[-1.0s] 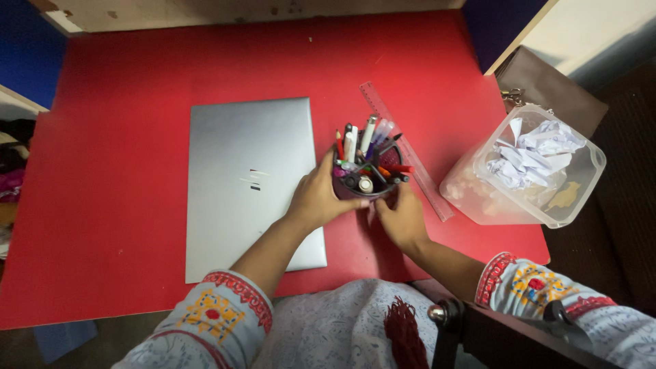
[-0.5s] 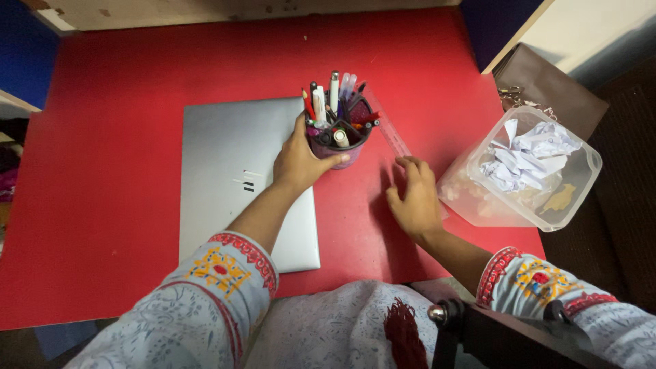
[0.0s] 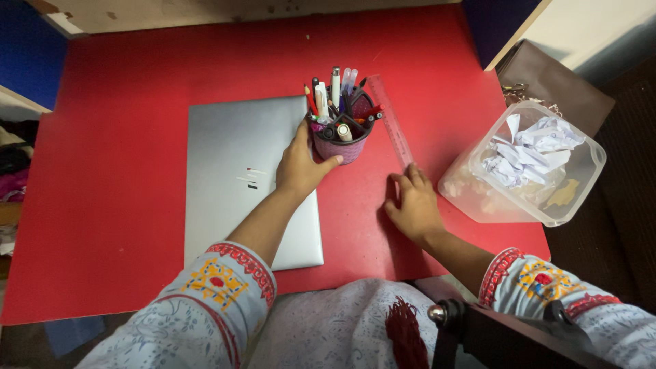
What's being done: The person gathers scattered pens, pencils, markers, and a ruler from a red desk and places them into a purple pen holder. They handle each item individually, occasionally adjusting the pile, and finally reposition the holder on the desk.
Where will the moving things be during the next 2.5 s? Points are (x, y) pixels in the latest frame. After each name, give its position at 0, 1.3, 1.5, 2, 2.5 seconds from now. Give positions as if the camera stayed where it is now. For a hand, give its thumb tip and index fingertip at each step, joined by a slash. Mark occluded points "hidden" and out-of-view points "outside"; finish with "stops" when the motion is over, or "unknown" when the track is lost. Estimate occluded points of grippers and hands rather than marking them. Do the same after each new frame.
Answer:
clear plastic ruler: (402, 148) (386, 154) (386, 155) stops
left hand: (340, 159)/(307, 115) (333, 165)/(312, 137) (334, 163)/(314, 141) (343, 159)/(341, 165) (361, 160)/(363, 163)
right hand: (390, 203)/(394, 174) (381, 212)/(373, 187) (377, 211)/(369, 186) (372, 188)/(367, 175) (362, 183)/(354, 179)

